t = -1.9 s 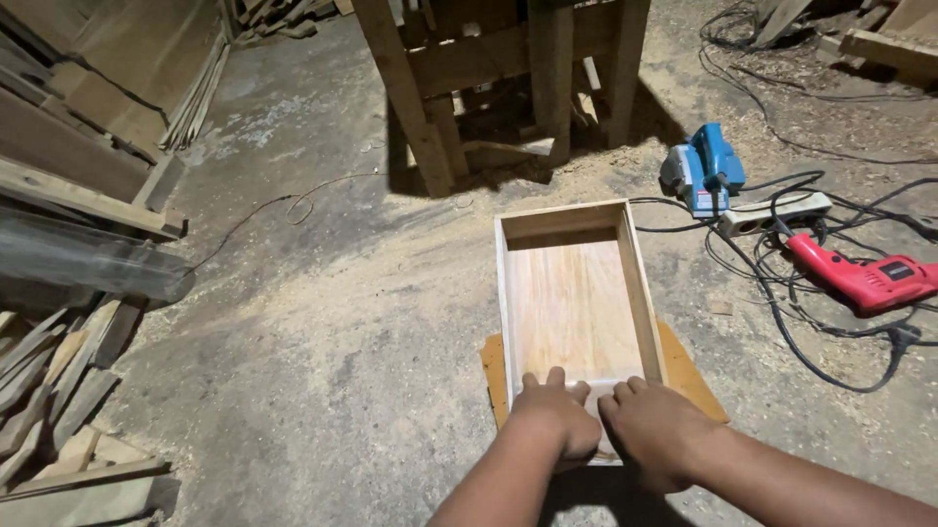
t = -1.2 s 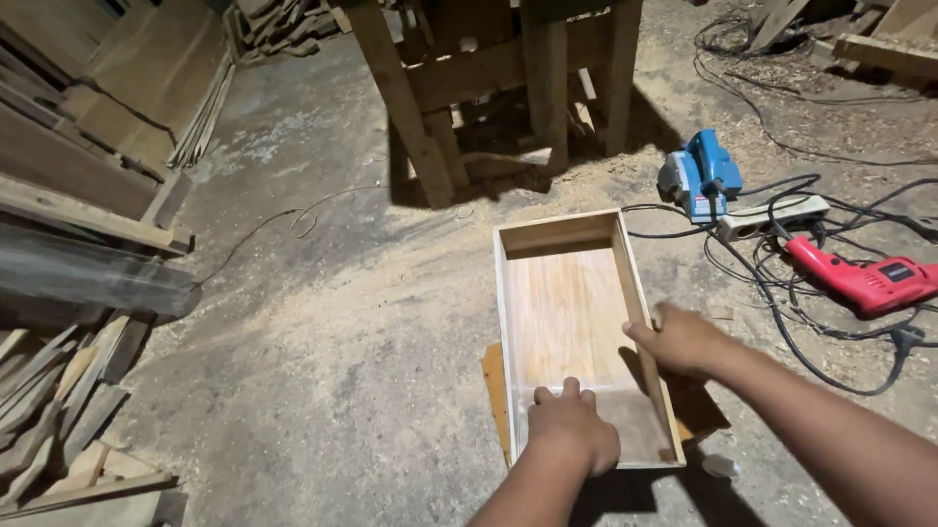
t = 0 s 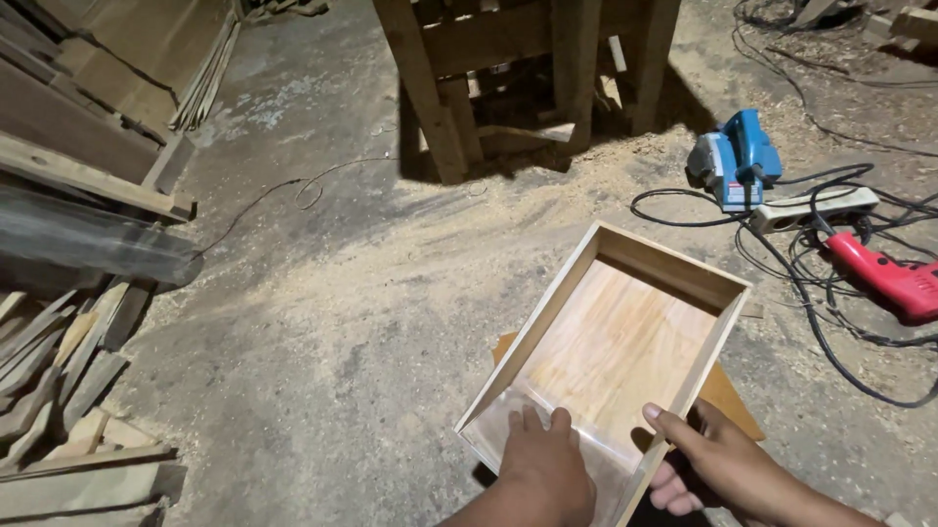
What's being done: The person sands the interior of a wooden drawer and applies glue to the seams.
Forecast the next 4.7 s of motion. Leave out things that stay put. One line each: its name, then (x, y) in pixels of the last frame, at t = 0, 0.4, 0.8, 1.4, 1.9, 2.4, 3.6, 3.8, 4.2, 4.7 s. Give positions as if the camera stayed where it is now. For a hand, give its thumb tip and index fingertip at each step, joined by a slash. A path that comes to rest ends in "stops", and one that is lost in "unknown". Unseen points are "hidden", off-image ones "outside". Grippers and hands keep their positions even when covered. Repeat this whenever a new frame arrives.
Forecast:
left hand: (578, 481)/(559, 438) (571, 478)/(553, 453) (578, 466)/(552, 445) (536, 449)/(524, 435) (535, 409)/(529, 406) (584, 427)/(549, 420) (541, 395)/(543, 400) (540, 393)/(542, 395) (562, 427)/(553, 421) (582, 446)/(545, 399)
right hand: (654, 410)/(658, 438) (674, 399)/(714, 390) (602, 439)/(607, 438) (634, 460)/(617, 458) (638, 448)/(625, 452) (619, 435)/(624, 432) (629, 452)/(618, 428) (629, 447)/(616, 437) (600, 408)/(616, 419) (627, 440)/(621, 435)

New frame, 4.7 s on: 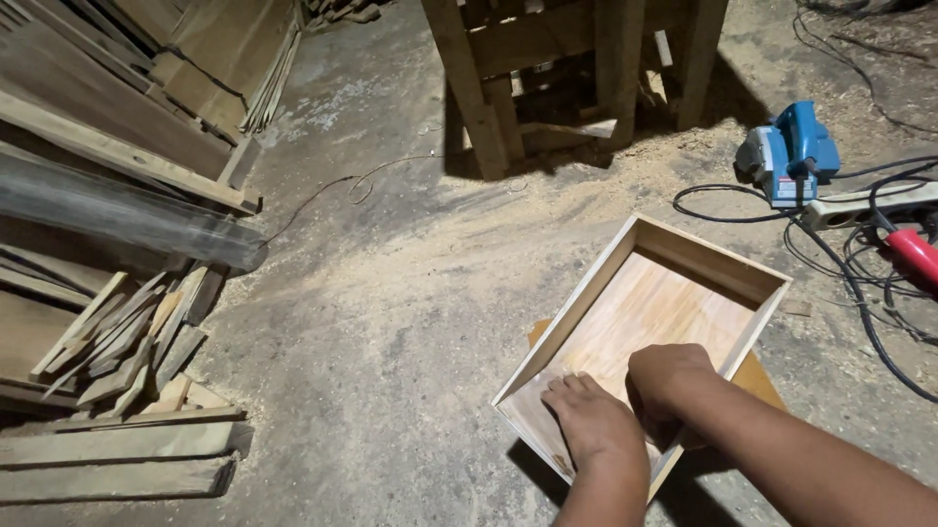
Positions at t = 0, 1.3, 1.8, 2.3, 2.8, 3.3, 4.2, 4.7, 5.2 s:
small white glue bottle: hidden (787, 475) (787, 475) (786, 460) (824, 455) (709, 354) (643, 396) stops
left hand: (619, 431)/(583, 385) (639, 438)/(578, 392) stops
right hand: (664, 425)/(659, 421) (657, 367)/(673, 375) (828, 515)/(834, 455) (790, 494)/(791, 483) (819, 472)/(834, 457) (728, 376)/(694, 345) (667, 399)/(662, 396) (665, 400)/(663, 400) (663, 400)/(654, 394)

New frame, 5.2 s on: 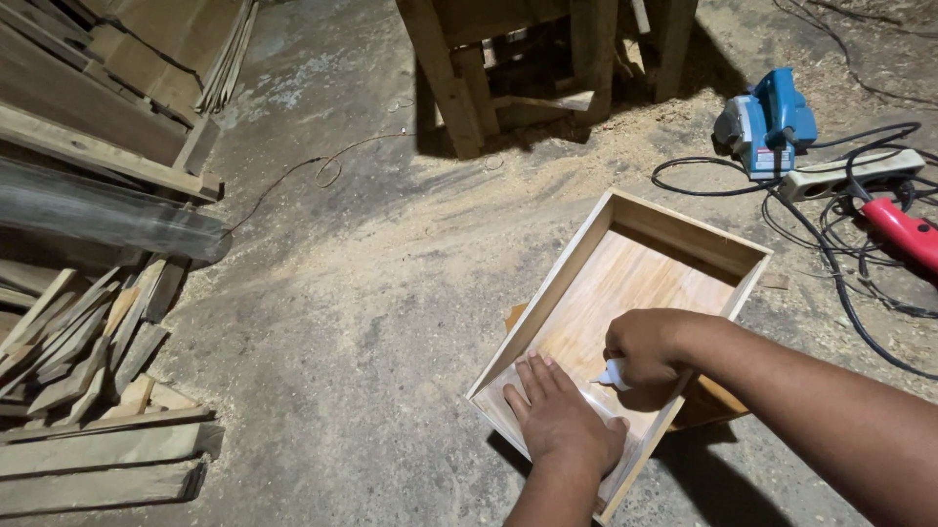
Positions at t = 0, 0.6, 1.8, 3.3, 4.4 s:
small white glue bottle: (614, 375) (613, 370) (614, 369) (584, 338) (576, 350)
right hand: (635, 381)/(626, 374) (632, 372)/(625, 372) (640, 379)/(624, 373) (592, 374)/(585, 344) (589, 377)/(588, 358)

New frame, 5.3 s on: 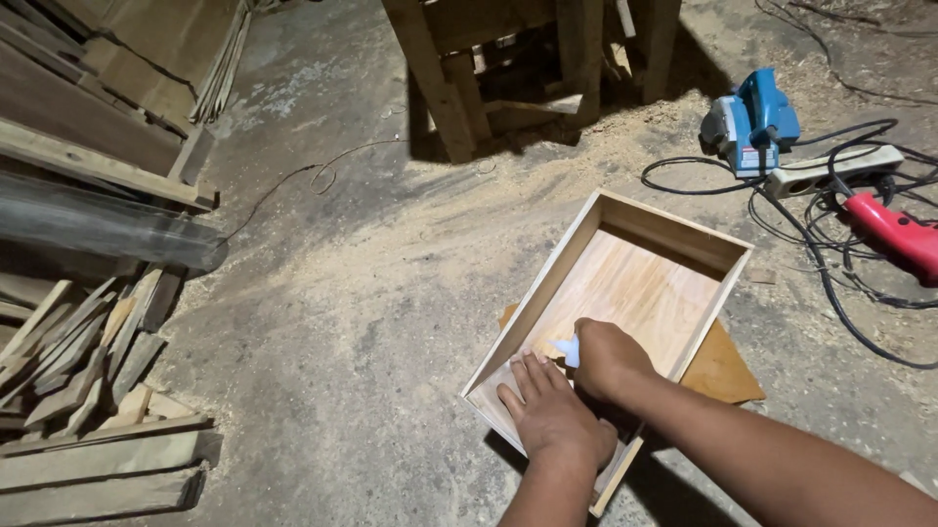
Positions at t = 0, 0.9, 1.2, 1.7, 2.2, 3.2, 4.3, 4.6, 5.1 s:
small white glue bottle: (569, 350) (573, 355) (573, 358) (569, 354) (575, 358) (591, 330) (554, 339) stops
right hand: (573, 372)/(588, 359) (585, 380)/(593, 362) (587, 378)/(594, 365) (581, 379)/(590, 362) (590, 385)/(595, 363) (592, 374)/(600, 341) (564, 358)/(564, 342) stops

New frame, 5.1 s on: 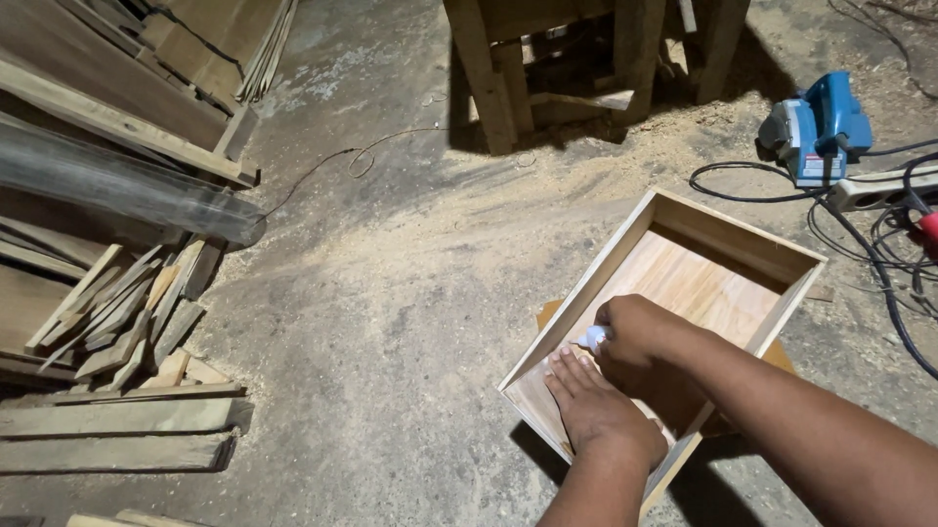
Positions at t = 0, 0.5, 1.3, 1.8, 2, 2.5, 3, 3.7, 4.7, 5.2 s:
small white glue bottle: (594, 337) (594, 337) (593, 337) (593, 336) (591, 336) (606, 330) (640, 306) (639, 297) stops
right hand: (607, 354)/(606, 339) (609, 352)/(607, 340) (610, 351)/(605, 338) (608, 351)/(605, 338) (607, 350)/(605, 341) (614, 348)/(613, 333) (643, 326)/(638, 311) (639, 317)/(638, 304) stops

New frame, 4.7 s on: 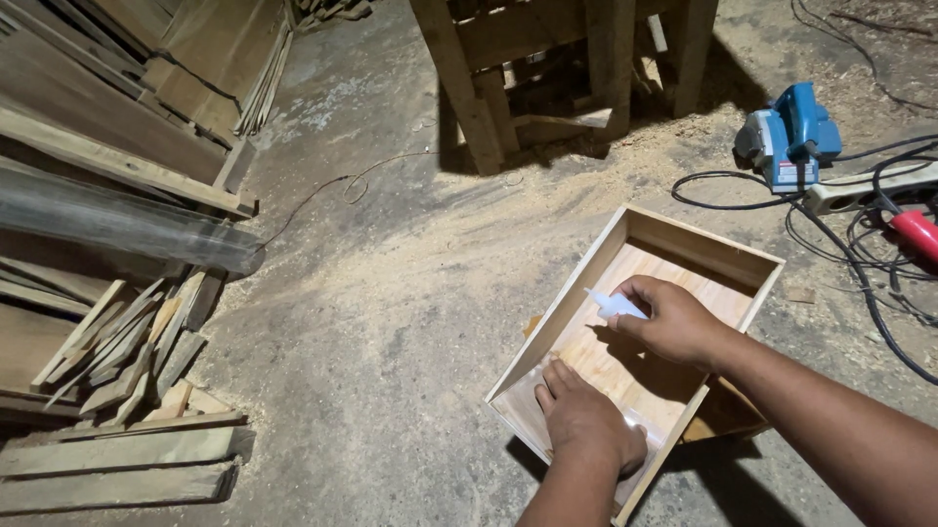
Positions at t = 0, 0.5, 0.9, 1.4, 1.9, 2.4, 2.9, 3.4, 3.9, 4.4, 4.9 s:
small white glue bottle: (617, 305) (617, 305) (618, 316) (658, 372) (663, 400) (665, 403) (666, 404) (650, 400) stops
right hand: (615, 324)/(616, 310) (616, 323)/(617, 312) (626, 335)/(611, 318) (650, 359)/(649, 376) (672, 414)/(670, 402) (668, 409)/(673, 400) (680, 409)/(671, 404) (663, 414)/(649, 413) (642, 409)/(627, 410) (646, 405)/(639, 407) (678, 401)/(653, 404)

